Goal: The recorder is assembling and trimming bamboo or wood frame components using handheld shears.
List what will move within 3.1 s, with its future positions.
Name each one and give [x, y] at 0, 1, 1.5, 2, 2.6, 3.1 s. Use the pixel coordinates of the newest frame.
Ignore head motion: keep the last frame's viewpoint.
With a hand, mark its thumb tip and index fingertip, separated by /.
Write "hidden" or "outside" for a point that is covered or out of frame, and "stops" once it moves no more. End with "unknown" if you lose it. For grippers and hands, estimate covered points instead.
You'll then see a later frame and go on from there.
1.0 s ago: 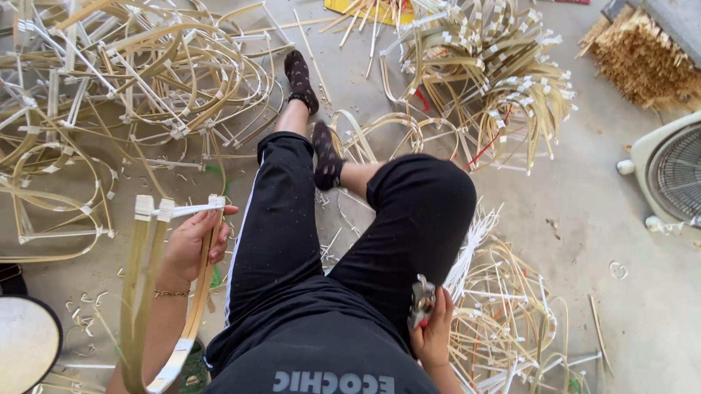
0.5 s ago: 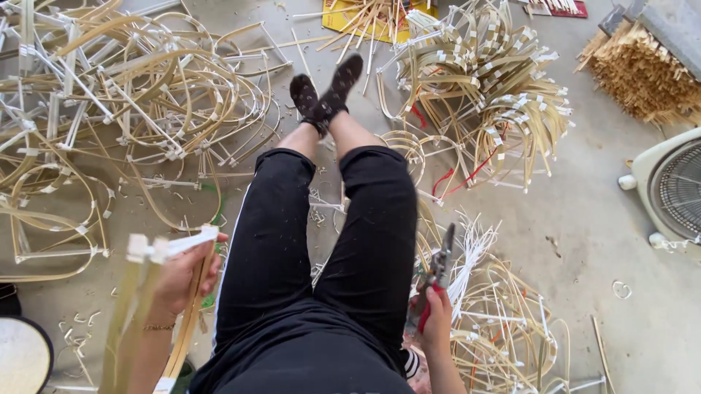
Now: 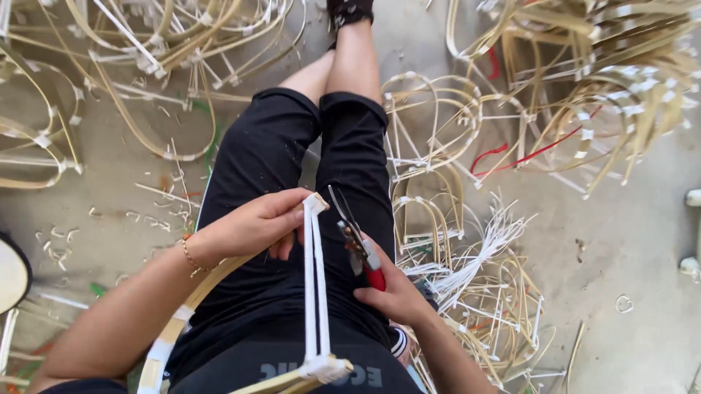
curved bamboo frame with white crossbars: [263, 312] [265, 301] [236, 303] hidden hidden hidden
red-handled pruning shears: [359, 243] [341, 232] [344, 222] [329, 250] stops
left hand: [304, 210]/[323, 207] [304, 212]/[315, 223] [289, 206]/[304, 210] [212, 117]/[178, 79] [277, 143]/[262, 107] [282, 133]/[266, 100]
right hand: [359, 296]/[361, 235] [347, 272]/[341, 217] [350, 245]/[348, 225] [388, 212]/[380, 199] [351, 174]/[346, 163] [405, 234]/[405, 228]

